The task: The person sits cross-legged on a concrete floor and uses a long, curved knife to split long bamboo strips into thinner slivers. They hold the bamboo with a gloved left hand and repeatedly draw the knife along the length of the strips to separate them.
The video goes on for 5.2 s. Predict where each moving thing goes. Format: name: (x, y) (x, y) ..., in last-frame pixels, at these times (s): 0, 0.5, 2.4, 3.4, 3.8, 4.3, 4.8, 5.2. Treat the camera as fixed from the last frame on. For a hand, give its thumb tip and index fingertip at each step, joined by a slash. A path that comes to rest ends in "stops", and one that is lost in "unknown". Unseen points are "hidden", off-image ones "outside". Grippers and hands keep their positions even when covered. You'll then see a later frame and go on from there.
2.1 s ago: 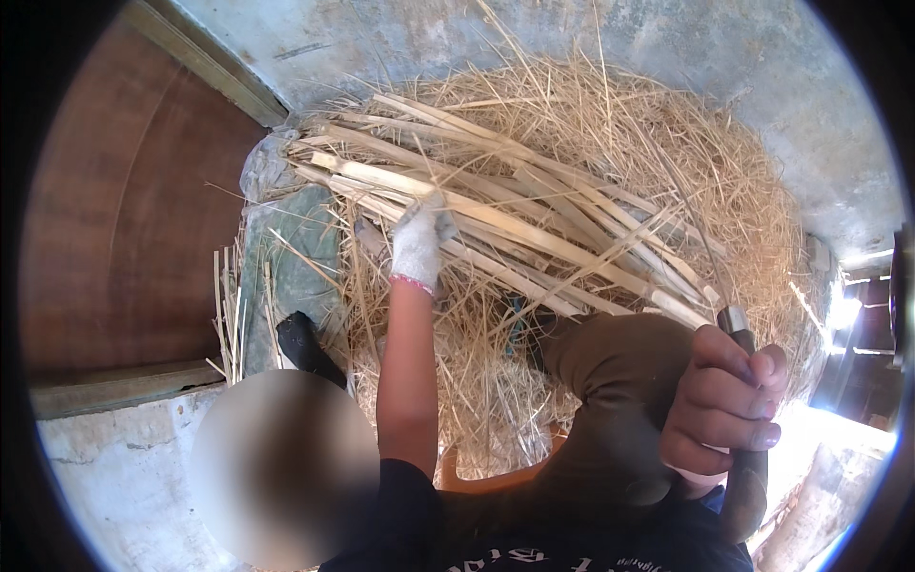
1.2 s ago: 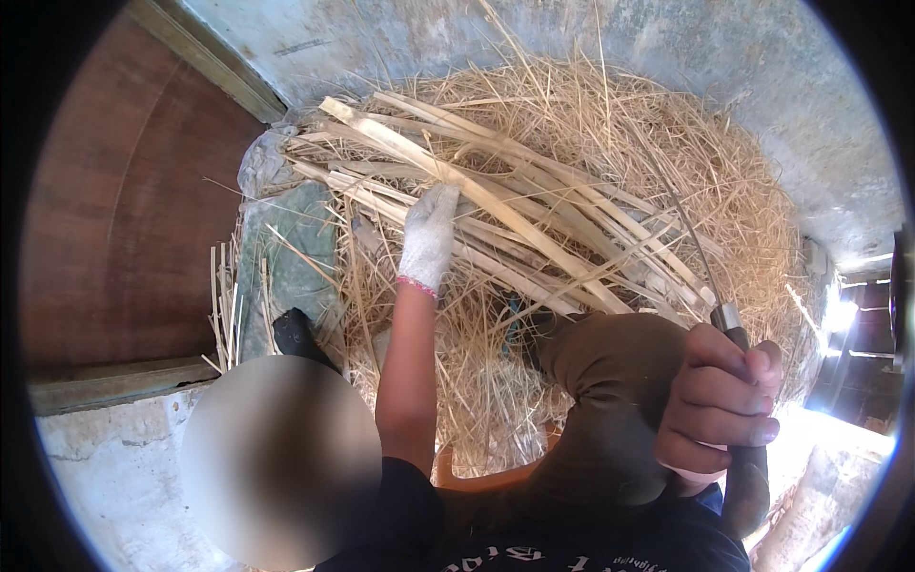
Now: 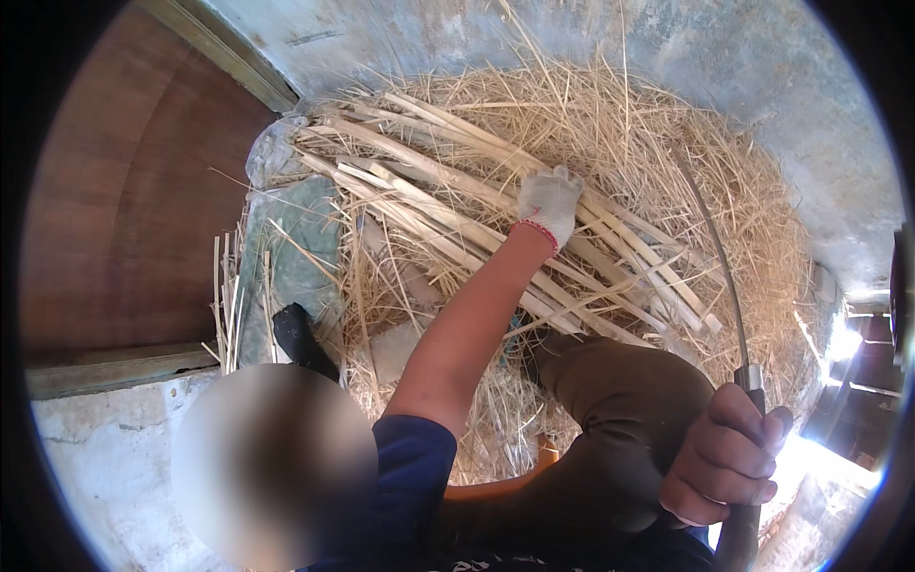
long knife with curved wooden handle: (743, 340) (746, 346) (661, 495) (329, 430) (405, 382) (369, 394) (348, 364) (385, 338)
tan bamboo strip with a node: (479, 187) (487, 213) hidden outside (213, 547) outside outside (185, 440)
left hand: (563, 204)/(571, 187) (552, 260)/(539, 225) unknown
right hand: (780, 422)/(770, 434) (779, 420)/(769, 433) (582, 532)/(606, 525) (326, 490)/(353, 496) (377, 441)/(398, 448) (356, 465)/(348, 440) (332, 446)/(329, 412) (341, 425)/(343, 384)

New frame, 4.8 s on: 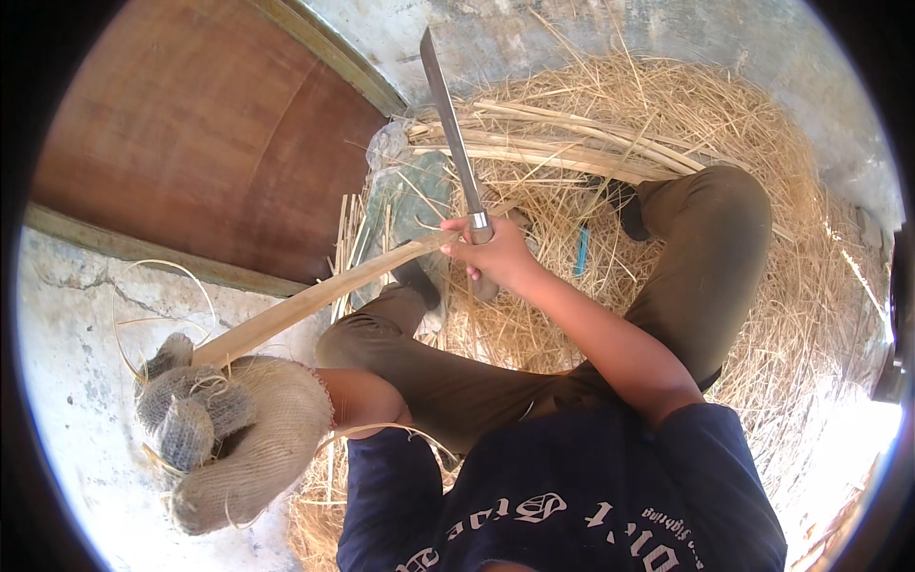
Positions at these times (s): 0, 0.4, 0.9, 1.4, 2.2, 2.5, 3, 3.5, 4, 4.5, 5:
long knife with curved wooden handle: (467, 183) (492, 156) (494, 151) (555, 136) (476, 160) (501, 160) (486, 183) (541, 114) (517, 129) (561, 116) (586, 104)
tan bamboo strip with a node: (350, 279) (344, 204) (340, 185) (282, 239) (354, 215) (367, 269) (461, 323) stops
left hand: (146, 334)/(124, 321) (270, 204)/(240, 208) (364, 210)/(315, 124) (199, 227)/(242, 198) (292, 220)/(358, 166) (367, 156)/(394, 150) (370, 164)/(405, 150) (413, 159)/(482, 183) (404, 160)/(500, 182) (409, 163)/(498, 174) (423, 170)/(484, 185)
right hand: (445, 249)/(446, 232) (458, 215)/(461, 202) (472, 210)/(475, 200) (517, 186)/(523, 187) (448, 228)/(458, 214) (462, 208)/(474, 216) (448, 245)/(466, 219) (512, 166)/(530, 166) (474, 204)/(495, 188) (502, 172)/(532, 174) (522, 153)/(554, 158)

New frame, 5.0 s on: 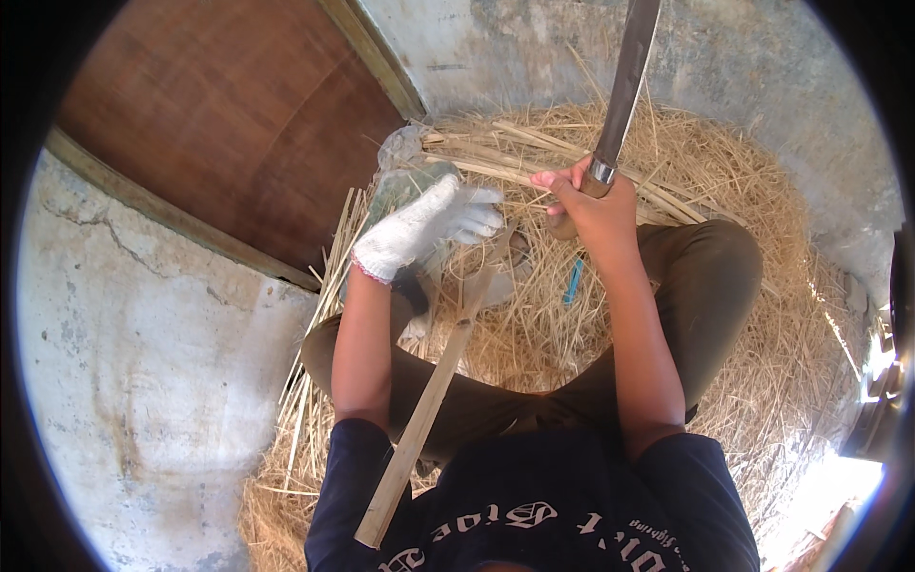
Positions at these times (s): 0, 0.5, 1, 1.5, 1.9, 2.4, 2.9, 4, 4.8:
long knife with curved wooden handle: (609, 143) (551, 158) (598, 142) (539, 165) (615, 144) (509, 185) (584, 154) (583, 162) (717, 157)
tan bamboo strip with a node: (463, 327) (463, 327) (463, 327) (463, 327) (463, 327) (463, 327) (463, 327) (463, 327) (341, 216)
left hand: (450, 176)/(500, 201) (464, 184)/(513, 225) (354, 140)/(450, 152) (356, 140)/(468, 133) (327, 145)/(426, 140) (376, 145)/(483, 171) (379, 144)/(482, 163) (474, 232)/(482, 194) (250, 202)/(286, 180)
right hand: (543, 177)/(571, 186) (502, 209)/(527, 213) (552, 182)/(571, 192) (492, 219)/(524, 221) (565, 174)/(577, 173) (474, 248)/(495, 246) (516, 208)/(549, 210) (535, 198)/(553, 208) (705, 190)/(690, 214)

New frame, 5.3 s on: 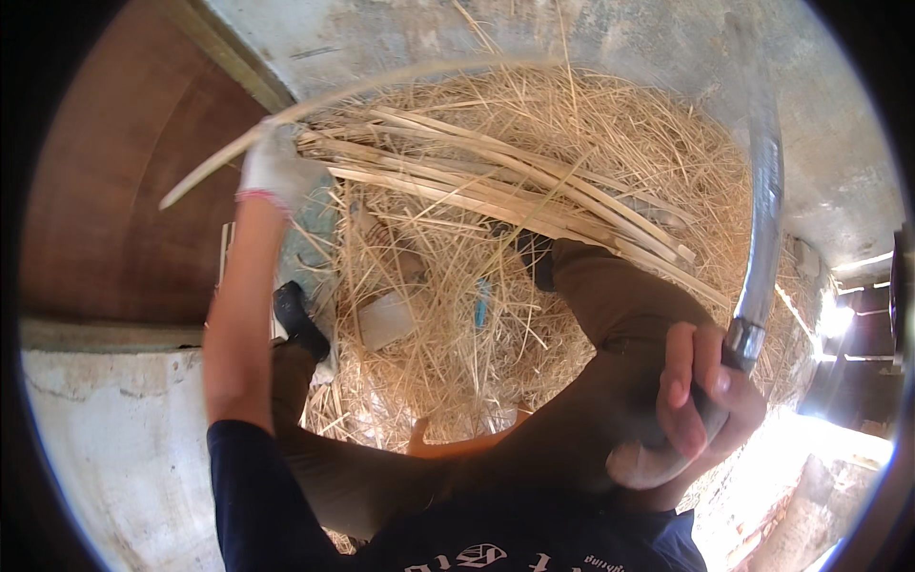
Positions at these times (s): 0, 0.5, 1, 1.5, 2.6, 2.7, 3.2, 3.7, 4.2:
long knife with curved wooden handle: (758, 279) (781, 294) (772, 291) (761, 288) (518, 219) (505, 218) (471, 248) (467, 203) (416, 260)
tan bamboo strip with a node: (343, 93) (404, 132) stops
long yellowish bamboo strip: (522, 160) (522, 160) (573, 162) hidden outside outside outside outside outside
thin bamboo sliver: hidden hidden hidden (547, 133) (289, 103) (279, 109) (304, 85) (343, 49) (297, 89)
left hand: (297, 113)/(321, 127) (605, 218)/(618, 205) (602, 215)/(609, 210) (650, 19)/(635, 9) outside outside outside unknown
right hand: (729, 367)/(715, 394) (721, 420)/(723, 419) (694, 418)/(705, 424) (703, 402)/(705, 412) (483, 331)/(508, 330) (482, 334)/(507, 332) (473, 342)/(503, 356) (463, 289)/(485, 299) (452, 342)/(479, 344)

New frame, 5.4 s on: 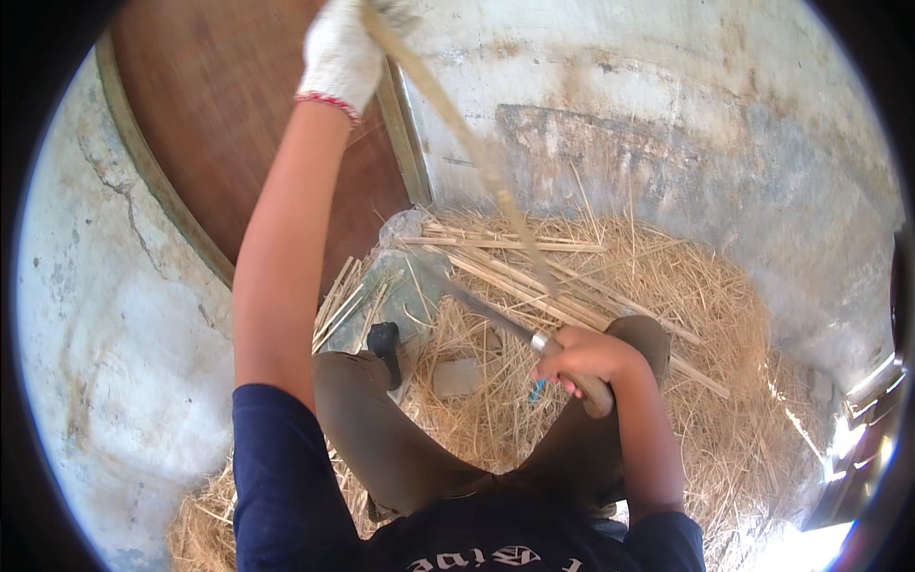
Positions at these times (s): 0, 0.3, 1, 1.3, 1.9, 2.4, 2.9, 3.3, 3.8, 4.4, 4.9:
long knife with curved wooden handle: (520, 330) (509, 359) (512, 355) (527, 356) (510, 271) (717, 245) (687, 248) (664, 251) (637, 254) (632, 256) (617, 247)
long yellowish bamboo strip: (436, 97) (304, 168) (330, 286) (343, 289) (468, 272) (671, 342) (630, 328) (624, 332) (631, 340) (630, 300) (615, 300)
left hand: outside (215, 43)/(240, 50) (282, 228)/(308, 234) (308, 232)/(328, 240) (422, 205)/(456, 204) (555, 380)/(524, 376) (488, 383)/(497, 359) (464, 396)/(471, 356) (472, 397)/(477, 359) (507, 342)/(487, 343) (507, 363)/(504, 363)
right hand: (535, 375)/(554, 378) (540, 400)/(564, 400) (537, 389)/(560, 391) (541, 390)/(558, 394) (473, 309)/(488, 316) (725, 271)/(714, 295) (655, 245)/(652, 265) (637, 261)/(634, 265) (650, 277)/(644, 297) (638, 285)/(635, 301) (621, 272)/(623, 290)

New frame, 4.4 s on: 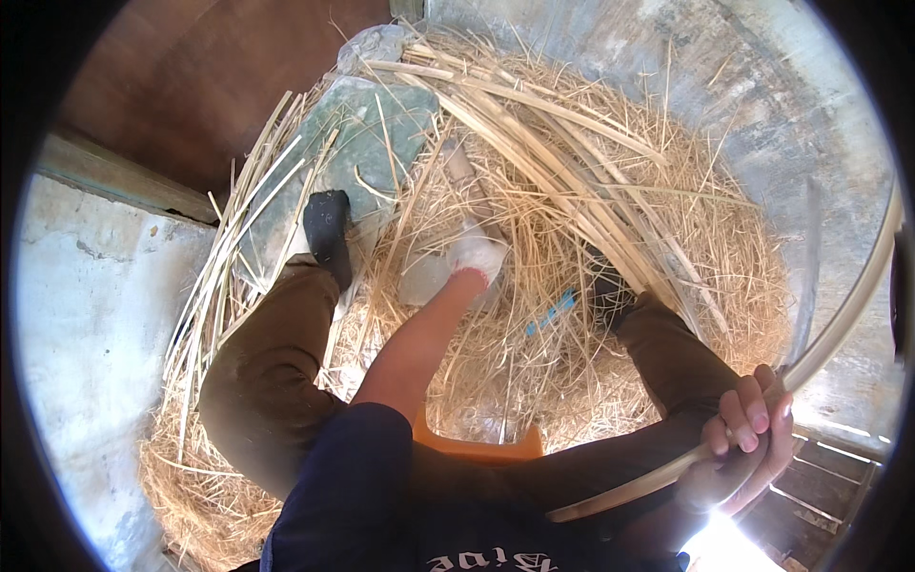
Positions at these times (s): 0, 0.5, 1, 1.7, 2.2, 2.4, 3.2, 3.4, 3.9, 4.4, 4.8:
long knife with curved wooden handle: (801, 336) (815, 352) (735, 296) (495, 192) (480, 187) (555, 266) (628, 331) (622, 336) (649, 401) (603, 365) (507, 391)
long yellowish bamboo strip: (765, 400) (772, 447) (758, 393) (369, 207) (213, 193) (185, 223) (287, 132) (212, 150) (156, 184) hidden (282, 119)
short brown wooden log: (470, 193) (476, 202) (555, 253) hidden hidden hidden hidden hidden hidden hidden hidden
left hand: (502, 239)/(472, 231) (494, 262)/(489, 257) (549, 322)/(529, 306) (120, 206)/(160, 86) (88, 98)/(181, 50) (62, 155)/(152, 97) (427, 237)/(391, 201) (309, 155)/(303, 124) (137, 194)/(277, 231) unknown
right hand: (788, 394)/(770, 407) (809, 438)/(787, 439) (780, 382)/(757, 370) (375, 273)/(404, 290) (415, 261)/(450, 256) (467, 330)/(478, 333) (573, 348)/(585, 352) (565, 356)/(584, 363) (605, 467)/(628, 494) (522, 413)/(540, 427) (461, 458)/(476, 462)

